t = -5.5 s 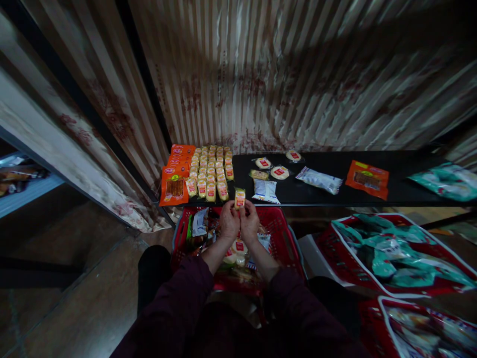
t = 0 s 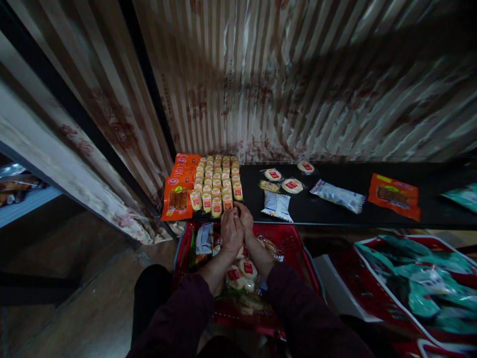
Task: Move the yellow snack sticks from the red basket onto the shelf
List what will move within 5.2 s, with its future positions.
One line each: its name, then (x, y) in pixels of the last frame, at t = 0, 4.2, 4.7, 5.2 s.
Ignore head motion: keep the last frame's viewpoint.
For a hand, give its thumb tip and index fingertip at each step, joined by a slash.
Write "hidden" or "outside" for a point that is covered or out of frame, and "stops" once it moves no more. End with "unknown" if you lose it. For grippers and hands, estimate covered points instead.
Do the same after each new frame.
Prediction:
left hand: (235, 216)/(238, 210) (225, 257)/(222, 254) (224, 251)/(223, 251) (232, 258)/(229, 253)
right hand: (237, 212)/(232, 204) (241, 254)/(240, 253) unknown

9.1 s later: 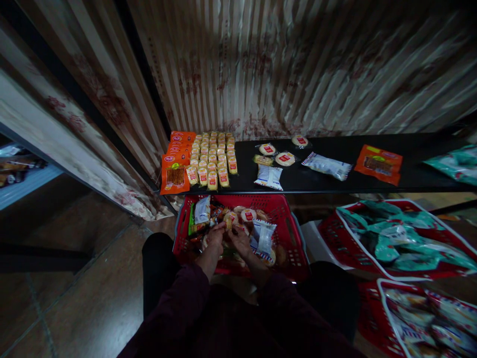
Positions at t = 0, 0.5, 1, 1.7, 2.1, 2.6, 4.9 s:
yellow snack stick with red label: (229, 225) (230, 222) (235, 217) (241, 188) (241, 181) (241, 172) (235, 171)
left hand: (226, 230)/(225, 225) (232, 229)/(228, 225) (231, 226)/(231, 220) (232, 199)/(237, 189) (234, 194)/(237, 185) (239, 184)/(240, 178) (246, 179)/(242, 172)

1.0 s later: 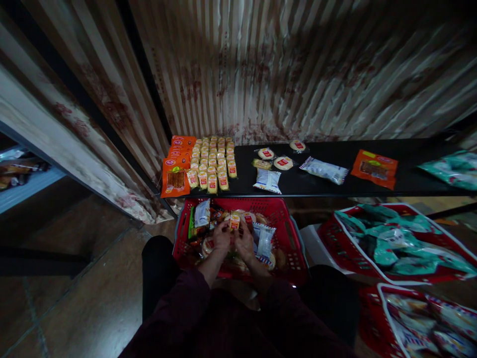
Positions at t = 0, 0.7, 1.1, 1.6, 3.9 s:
yellow snack stick with red label: (235, 221) (240, 191) (240, 185) (240, 176) (234, 175)
left hand: (231, 229)/(231, 223) (232, 202)/(236, 193) (233, 197)/(236, 189) (238, 187)/(239, 181) (246, 182)/(241, 176)

